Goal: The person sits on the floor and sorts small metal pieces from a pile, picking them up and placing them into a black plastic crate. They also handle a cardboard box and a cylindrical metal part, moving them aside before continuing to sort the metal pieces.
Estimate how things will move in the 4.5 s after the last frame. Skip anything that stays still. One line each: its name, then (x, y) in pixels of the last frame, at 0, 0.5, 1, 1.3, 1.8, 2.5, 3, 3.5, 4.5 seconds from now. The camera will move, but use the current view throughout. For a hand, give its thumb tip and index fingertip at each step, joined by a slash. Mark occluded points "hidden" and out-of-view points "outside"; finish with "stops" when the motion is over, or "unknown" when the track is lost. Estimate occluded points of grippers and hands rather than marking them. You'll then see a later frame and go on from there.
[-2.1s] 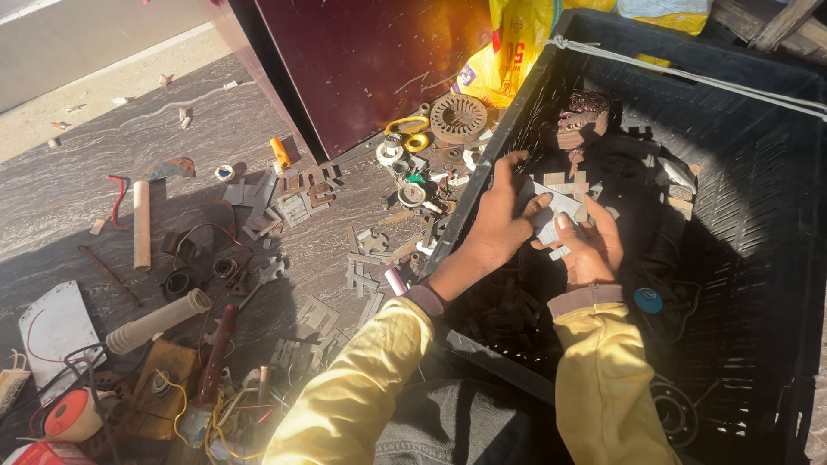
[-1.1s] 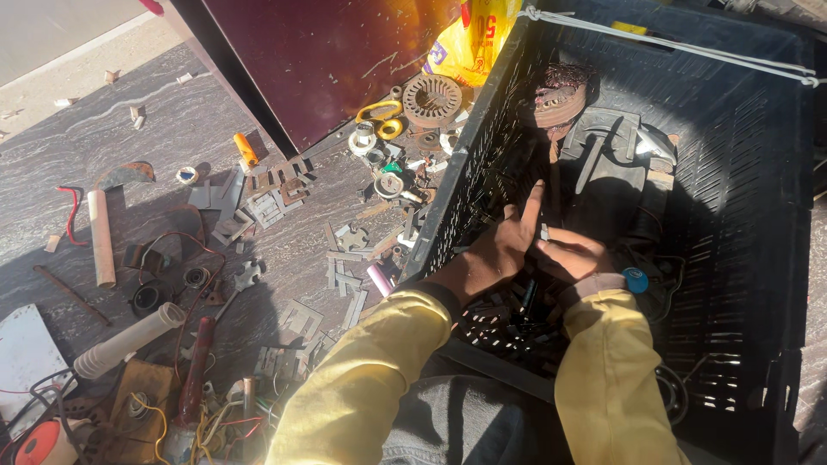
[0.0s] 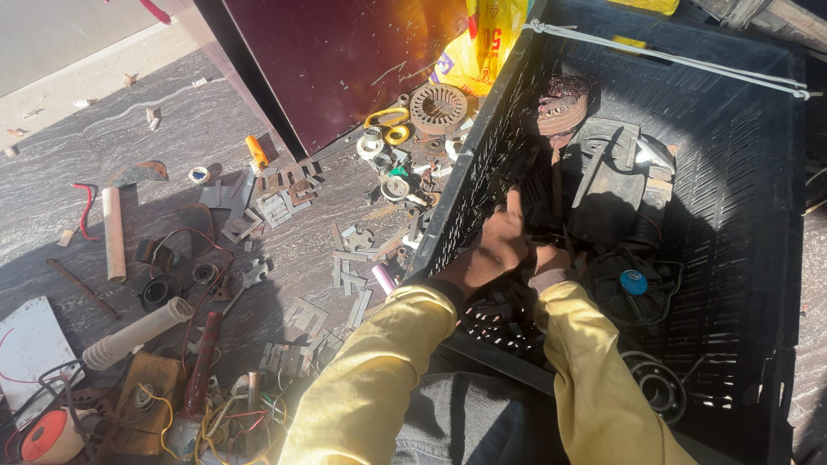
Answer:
left hand: (522, 236)/(511, 181) (510, 225)/(482, 170) (502, 211)/(498, 216) (511, 231)/(503, 232) (533, 239)/(503, 183) (344, 254)/(317, 221) (323, 328)/(288, 293) (310, 348)/(270, 310) (362, 335)/(342, 286)
right hand: (517, 251)/(517, 238) (519, 248)/(508, 224) (502, 257)/(506, 238) (500, 252)/(505, 236) (522, 226)/(521, 207) (477, 217)/(459, 191) (453, 209)/(443, 209) (435, 209)/(441, 208) (436, 210)/(438, 210)

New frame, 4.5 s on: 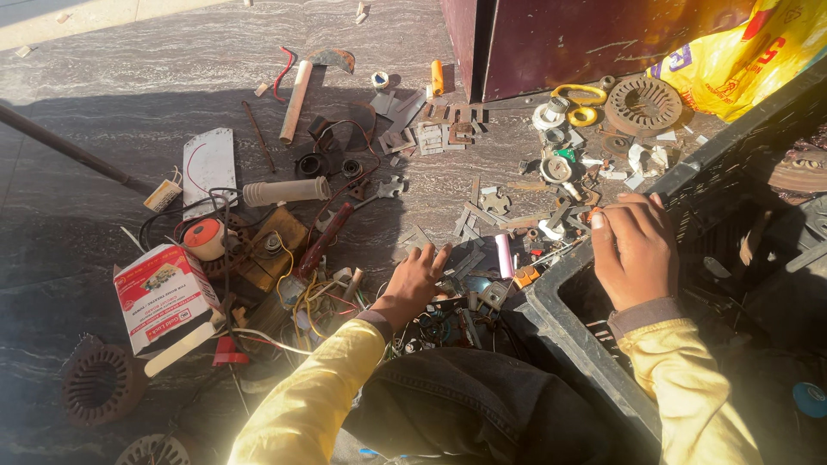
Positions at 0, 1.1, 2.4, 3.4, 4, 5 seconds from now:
bunch of flat E-shaped metal laminations: (433, 256) (432, 213) (454, 202) (439, 231) (432, 237) (425, 241)
left hand: (444, 294)/(448, 242) (449, 269)/(423, 205) (467, 269)/(457, 197) (450, 279)/(452, 207) (446, 271)/(427, 203) (447, 266)/(416, 205)

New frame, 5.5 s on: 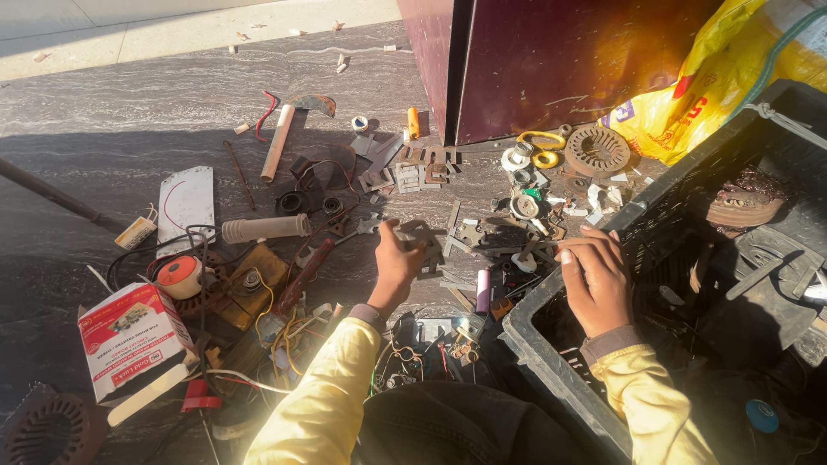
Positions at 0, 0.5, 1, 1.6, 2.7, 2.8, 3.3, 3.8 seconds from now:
bunch of flat E-shaped metal laminations: (419, 245) (507, 211) (597, 243) (736, 332) (815, 417) (819, 416) outside (794, 460)
left hand: (424, 245)/(400, 222) (508, 217)/(472, 174) (599, 262)/(569, 185) (731, 339)/(742, 256) (790, 403)/outside (787, 407)/outside (785, 437)/outside outside
right hand: (566, 254)/(560, 253) (576, 260)/(573, 234) (598, 270)/(615, 243) (724, 352)/(729, 330) (794, 437)/(814, 417) (796, 441)/(818, 423) outside outside

